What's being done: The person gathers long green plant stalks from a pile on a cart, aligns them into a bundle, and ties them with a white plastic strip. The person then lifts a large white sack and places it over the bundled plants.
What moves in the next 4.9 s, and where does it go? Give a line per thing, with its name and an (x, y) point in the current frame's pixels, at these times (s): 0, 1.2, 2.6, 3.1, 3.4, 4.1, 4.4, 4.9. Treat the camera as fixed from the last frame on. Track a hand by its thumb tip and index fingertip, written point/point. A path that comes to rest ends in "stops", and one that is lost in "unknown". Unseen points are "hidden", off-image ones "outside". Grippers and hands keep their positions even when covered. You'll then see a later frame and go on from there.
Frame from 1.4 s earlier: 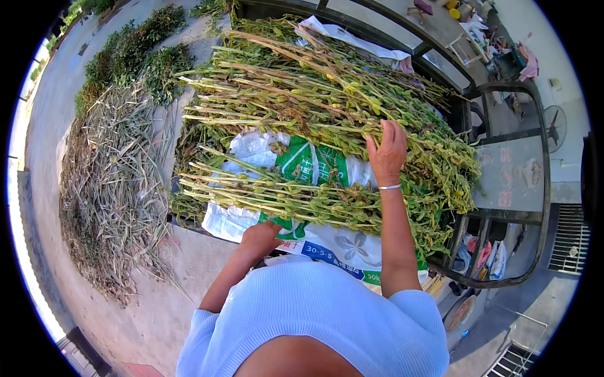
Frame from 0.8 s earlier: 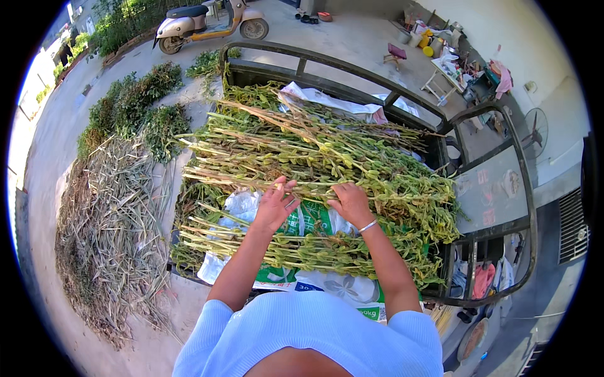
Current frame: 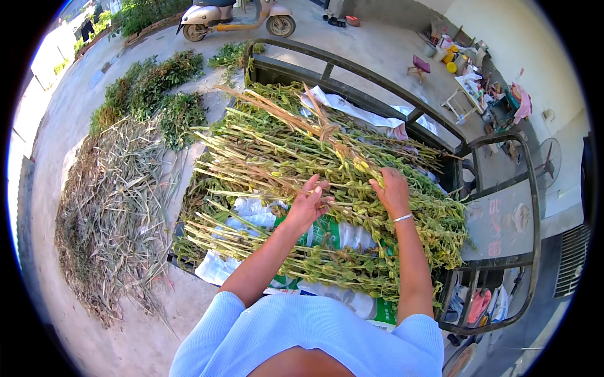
bunch of green pod stalks with tan stems: (344, 174) (329, 190) (356, 193) (412, 184) (477, 170) (334, 193) (339, 175) (355, 175)
left hand: (318, 187)/(317, 176) (298, 202)/(300, 197) (345, 182)/(342, 174) (415, 154)/(410, 144) (503, 101)/(492, 96) (279, 144)/(283, 150) (295, 134)/(302, 119) (317, 133)/(326, 120)
right hand: (371, 182)/(382, 172) (361, 190)/(367, 182) (375, 186)/(380, 185) (399, 209)/(423, 182) (446, 184)/(468, 168) (368, 174)/(373, 172) (386, 183)/(386, 173) (395, 185)/(394, 176)

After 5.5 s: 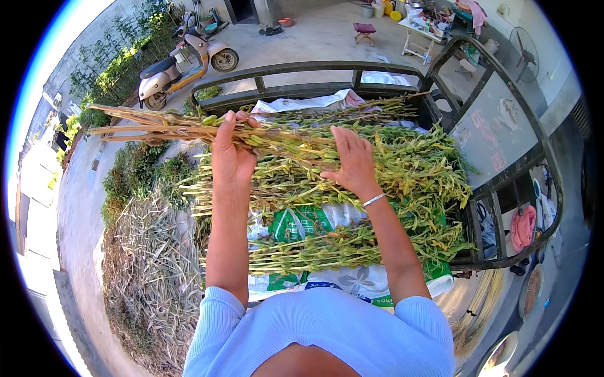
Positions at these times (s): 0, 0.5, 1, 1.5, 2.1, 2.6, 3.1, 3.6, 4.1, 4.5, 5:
bunch of green pod stalks with tan stems: (283, 146) (289, 168) (311, 251) (311, 248) (323, 249) stops
bunch of green and brown pod stalks: hidden hidden hidden (298, 199) (312, 192) (297, 197) (293, 197) (292, 196) (289, 187) (294, 184) (307, 168)
left hand: (223, 115)/(229, 120) (117, 201)/(132, 203) (246, 243)/(257, 245) (270, 254)/(264, 249) (306, 253)/(292, 236) (252, 194)/(251, 185) (257, 191)/(261, 179) (253, 194)/(265, 197) (246, 182)/(261, 175) (254, 172)/(264, 165) (212, 146)/(232, 159)
right hand: (325, 168)/(336, 125) (385, 157)/(383, 128) (370, 247)/(359, 232) (363, 243)/(354, 231) (337, 187)/(332, 171) (344, 188)/(334, 178) (320, 211)/(319, 198) (299, 167)/(303, 162) (310, 186)/(316, 182) (314, 188)/(311, 174) (327, 177)/(342, 151)

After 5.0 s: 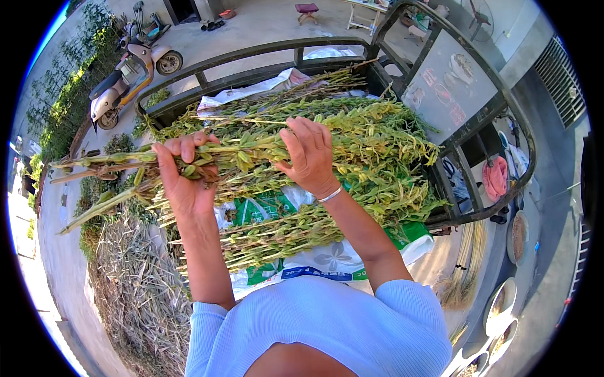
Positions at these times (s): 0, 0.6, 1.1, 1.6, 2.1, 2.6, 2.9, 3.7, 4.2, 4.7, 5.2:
bunch of green and brown pod stalks: (250, 151) (271, 227) (266, 233) (289, 223) (289, 223) hidden hidden hidden hidden hidden hidden
small bunch of yellow-green pod stalks: hidden hidden hidden hidden (278, 116) (262, 119) (252, 107) (243, 120) (253, 127) (257, 128) (260, 109)
left hand: (151, 148)/(173, 157) (197, 234)/(209, 236) (247, 246)/(235, 241) (288, 252)/(279, 217) (290, 252)/(283, 219) (278, 243)/(270, 224) (249, 216)/(240, 203) (240, 126)/(233, 110) (224, 119)/(220, 112) (220, 121)/(215, 110) (138, 140)/(142, 119)
right hand: (278, 158)/(285, 127) (319, 222)/(313, 202) (316, 226)/(310, 205) (318, 228)/(308, 204) (279, 131)/(287, 107) (265, 127)/(267, 116) (263, 116)/(266, 107) (262, 127)/(270, 118) (284, 121)/(299, 120) (284, 128)/(291, 119) (314, 109)/(311, 77)

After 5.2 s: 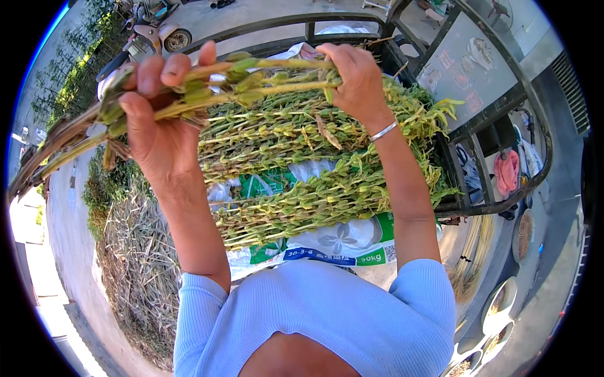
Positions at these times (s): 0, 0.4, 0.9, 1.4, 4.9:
small bunch of yellow-green pod stalks: (260, 77) (243, 160) (273, 201) (268, 205) hidden
left hand: (120, 113)/(128, 92) (146, 190)/(156, 185) (235, 216)/(240, 215) (286, 221)/(275, 187) (217, 90)/(218, 85)
right hand: (323, 81)/(319, 46) (315, 136)/(298, 123) (309, 205)/(298, 187) (302, 210)/(292, 187) (264, 95)/(284, 42)

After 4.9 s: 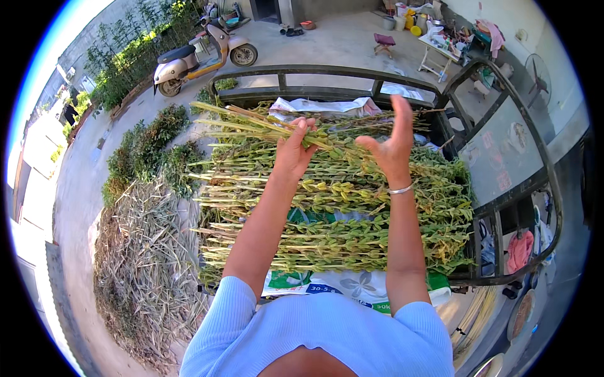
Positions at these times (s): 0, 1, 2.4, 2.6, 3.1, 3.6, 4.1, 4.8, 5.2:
bunch of green pod stalks: (330, 146) (363, 111) (316, 241) (316, 241) hidden hidden hidden hidden hidden
white plastic strip: hidden hidden hidden hidden (303, 214) (299, 213) (296, 220) (296, 227) (307, 232)
left hand: (304, 123)/(302, 118) (201, 57)/(239, 71) (314, 255)/(307, 228) (317, 257)/(310, 231) (316, 256)/(309, 231) (315, 258)/(310, 232) (290, 272)/(283, 270) (307, 276)/(302, 280) (306, 263)/(304, 272)
right hand: (346, 142)/(374, 102) (411, 138)/(422, 110) (339, 245)/(336, 231) (328, 228)/(334, 222) (307, 219)/(318, 217) (308, 220)/(314, 221) (307, 222)/(307, 220) (304, 227)/(308, 228) (306, 235)/(308, 237)

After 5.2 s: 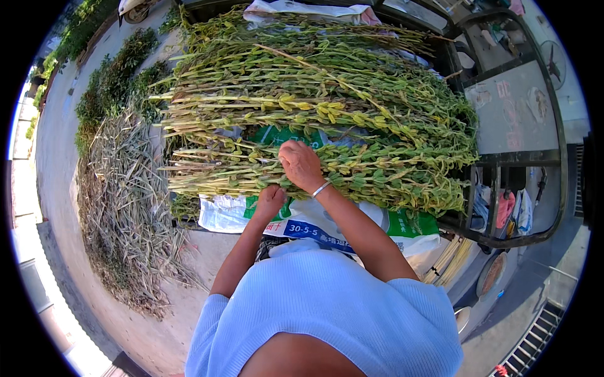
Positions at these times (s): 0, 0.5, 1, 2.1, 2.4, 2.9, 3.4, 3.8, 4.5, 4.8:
white plastic strip: (283, 156) (269, 132) (295, 162) (461, 212) (488, 218) hidden hidden hidden (544, 265) (531, 237)
pale plastic tying strip: hidden hidden hidden (481, 218) (476, 215) (467, 204) stops
left hand: (283, 189)/(281, 199) (276, 212)/(273, 211) (316, 160)/(317, 120) (460, 212)/(460, 214) (488, 217)/(486, 218) (515, 235)/(513, 233) (534, 246)/(528, 247) (527, 256)/(527, 258) (546, 264)/(541, 256) (533, 228)/(524, 229)
right hand: (283, 157)/(285, 160) (276, 133)/(277, 136) (317, 169)/(325, 175) (478, 222)/(479, 220) (473, 222)/(471, 221) (481, 203)/(481, 201) (475, 185)/(476, 183) (480, 188)/(483, 188) (479, 188)/(478, 189) (478, 192)/(476, 195)

